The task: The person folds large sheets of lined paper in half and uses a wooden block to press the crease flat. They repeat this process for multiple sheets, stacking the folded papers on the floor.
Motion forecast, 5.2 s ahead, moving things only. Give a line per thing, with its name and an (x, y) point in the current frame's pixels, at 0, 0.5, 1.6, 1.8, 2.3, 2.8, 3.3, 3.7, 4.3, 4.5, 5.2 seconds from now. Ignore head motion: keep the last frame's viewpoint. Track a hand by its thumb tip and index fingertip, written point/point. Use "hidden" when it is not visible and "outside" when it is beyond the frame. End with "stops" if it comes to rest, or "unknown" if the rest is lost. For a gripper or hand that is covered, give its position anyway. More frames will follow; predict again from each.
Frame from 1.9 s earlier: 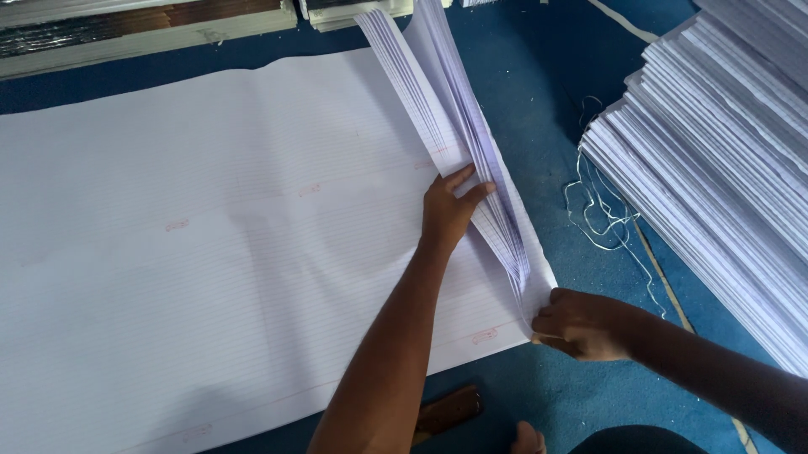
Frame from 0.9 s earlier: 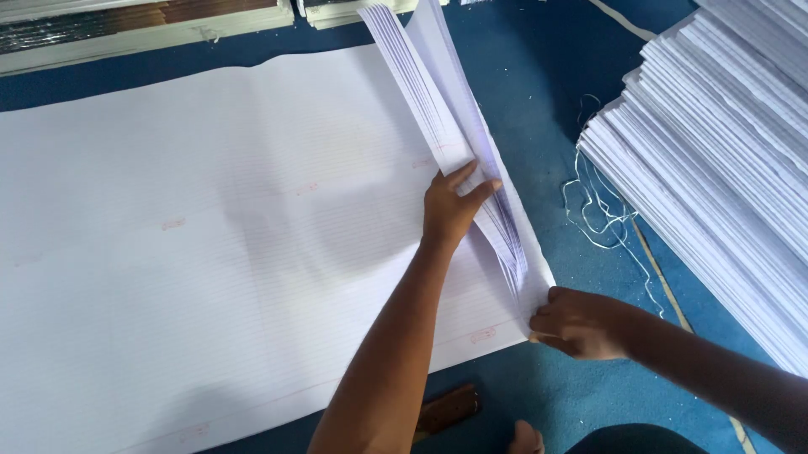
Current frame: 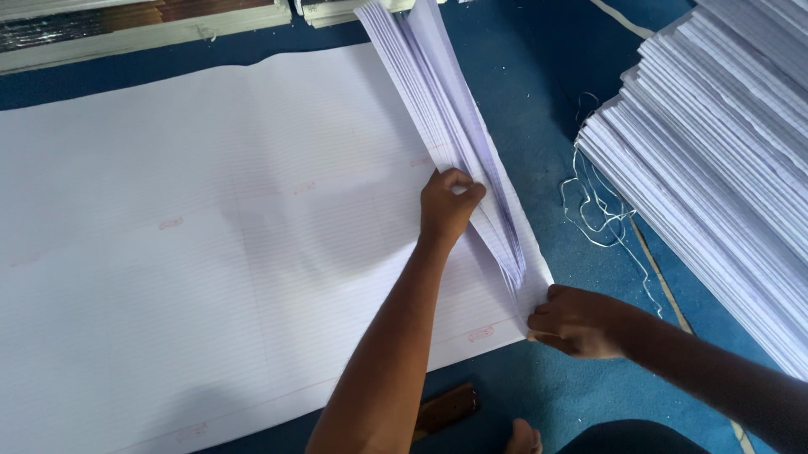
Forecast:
bunch of large lined paper sheets: (255, 218) (260, 218) (259, 224) (261, 223) (273, 221) (277, 225) (275, 225) (280, 224) (280, 215) (279, 217) (303, 213)
left hand: (483, 188)/(476, 193) (472, 184)/(462, 190) (440, 171)/(425, 162) (402, 204)/(402, 190) (396, 256)/(405, 246) (484, 330)/(504, 376) (381, 359)/(420, 356) (307, 373)/(322, 360) (83, 401)/(91, 380) (1, 429)/(14, 401) (7, 394)/outside
right hand: (532, 347)/(537, 339) (511, 223)/(516, 229) (512, 230)/(527, 217) (516, 241)/(520, 230) (525, 239)/(532, 229) (534, 233)/(545, 224) (533, 229)/(548, 220) (536, 224)/(555, 215) (537, 224)/(558, 216) (544, 218)/(562, 209) (539, 221)/(554, 199)

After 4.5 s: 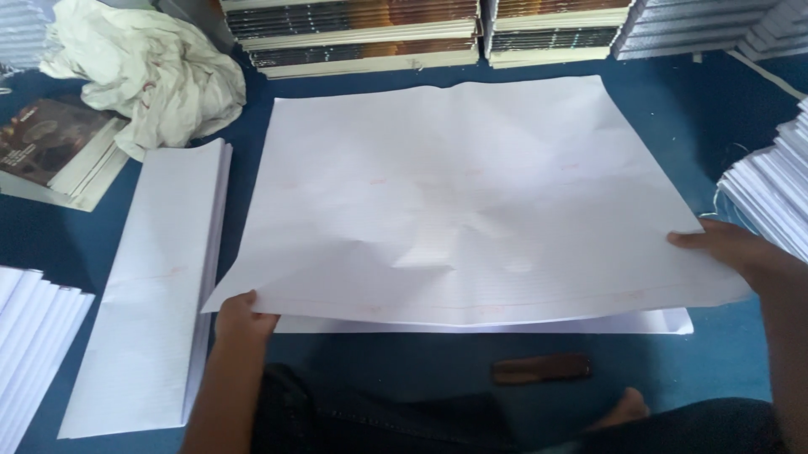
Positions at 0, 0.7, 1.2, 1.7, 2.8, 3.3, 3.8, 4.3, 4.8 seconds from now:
bunch of large lined paper sheets: (452, 192) (463, 196) (460, 192) (461, 194) (454, 145) (451, 56) outside outside outside
left hand: (251, 290)/(255, 278) (252, 273)/(243, 265) (260, 252)/(246, 244) (268, 174)/(251, 171) (253, 99)/(243, 106) (218, 20)/(227, 40) outside (257, 90)/(249, 84) (229, 71)/(237, 68)
right hand: (673, 236)/(691, 237) (664, 245)/(682, 231) (661, 234)/(670, 220) (649, 147)/(663, 158) (633, 63)/(650, 60) outside outside (644, 37)/(658, 32) (656, 4)/(663, 14)

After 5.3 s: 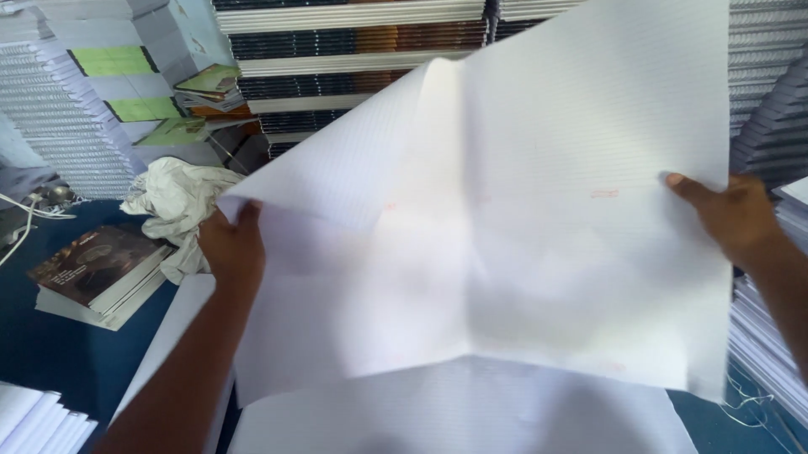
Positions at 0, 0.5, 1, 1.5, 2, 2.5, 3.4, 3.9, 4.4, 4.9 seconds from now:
bunch of large lined paper sheets: (470, 221) (478, 283) (480, 333) (475, 348) (474, 351) (473, 342) (524, 339) (467, 338) (442, 346) (438, 346)
left hand: (255, 204)/(248, 209) (293, 238)/(281, 248) (314, 291)/(287, 290) (303, 318)/(286, 320) (286, 344)/(279, 339) (282, 362)/(277, 365) (327, 353)/(320, 356) (331, 352)/(324, 354) (328, 355)/(326, 355) (339, 349)/(337, 359)
right hand: (670, 183)/(687, 196) (652, 232)/(669, 233) (643, 278)/(668, 273) (661, 324)/(671, 329) (685, 355)/(712, 364) (708, 371)/(733, 384) (729, 278)/(735, 298) (509, 268)/(514, 277) (358, 354)/(364, 363) (347, 368)/(355, 376)

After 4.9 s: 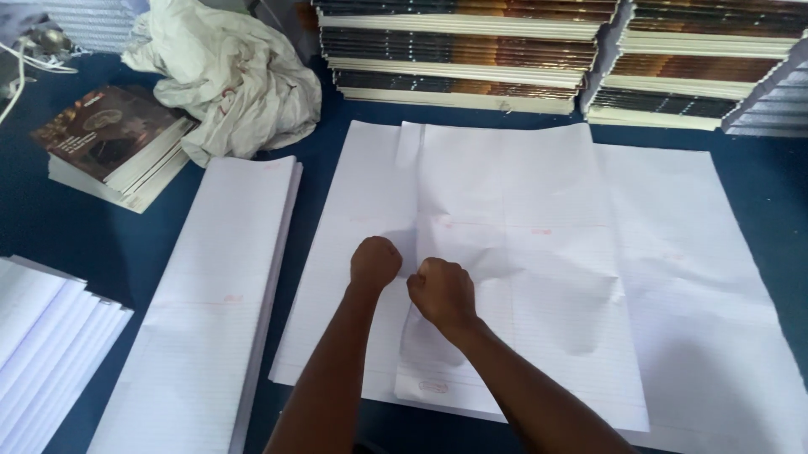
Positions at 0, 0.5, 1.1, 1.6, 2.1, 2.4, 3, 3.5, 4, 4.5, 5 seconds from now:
bunch of large lined paper sheets: (515, 265) (518, 265) (509, 264) (497, 259) (497, 258) (496, 260) (492, 262) stops
left hand: (394, 252)/(390, 262) (421, 264)/(400, 268) (409, 267)/(391, 261) (398, 260)/(382, 254) (393, 259)/(377, 257) (392, 260)/(378, 257) (390, 260)/(376, 259) (388, 259)/(376, 256) (382, 257)/(374, 256) stops
right hand: (415, 277)/(423, 286) (419, 281)/(414, 274) (588, 248)/(622, 227) (580, 256)/(606, 256) (575, 253)/(610, 251) stops

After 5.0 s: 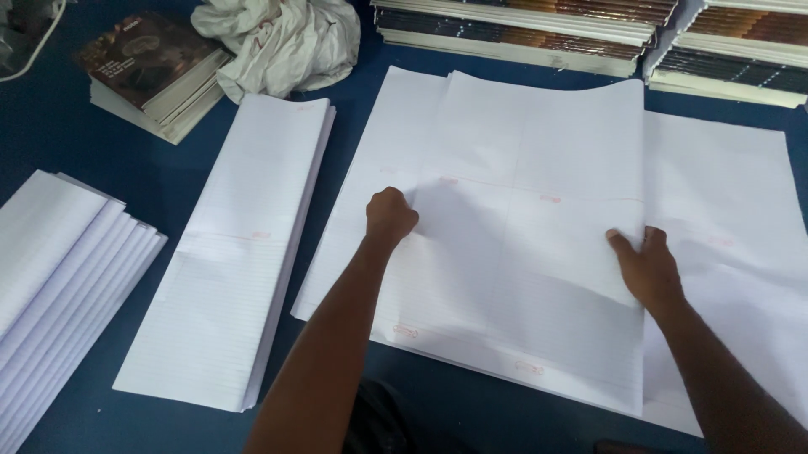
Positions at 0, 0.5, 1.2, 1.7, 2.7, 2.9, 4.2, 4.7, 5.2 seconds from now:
dark brown wooden block: (634, 450) (634, 450) (634, 450) (634, 450) (634, 450) (634, 450) (634, 450) (634, 450) outside
left hand: (405, 215)/(401, 216) (407, 209)/(399, 196) (404, 212)/(399, 201) (406, 216)/(401, 203) (454, 237)/(428, 210) (472, 255)/(442, 198) (467, 253)/(468, 186) stops
right hand: (611, 235)/(650, 236) (638, 224)/(648, 208) (613, 212)/(633, 191) (626, 228)/(653, 208) (619, 239)/(630, 209) (608, 246)/(625, 217) (661, 338)/(654, 320) (650, 427)/(637, 406) outside

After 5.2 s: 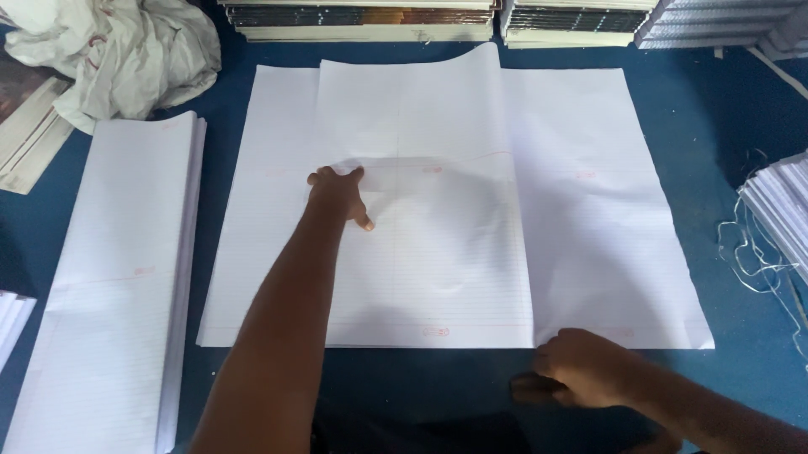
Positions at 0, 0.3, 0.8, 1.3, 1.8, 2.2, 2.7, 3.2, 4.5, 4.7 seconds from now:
dark brown wooden block: (559, 387) (577, 373) (594, 258) (596, 256) (596, 256) (596, 256) (596, 256) (596, 256) (594, 245) (560, 201)
right hand: (556, 402)/(550, 381) (578, 392)/(573, 373) (588, 257)/(595, 223) (526, 352)/(515, 277) (528, 346)/(503, 292) (516, 260)/(522, 235) (499, 180)/(490, 199) (479, 210)/(501, 196) (583, 252)/(591, 242) (558, 205)/(546, 181)

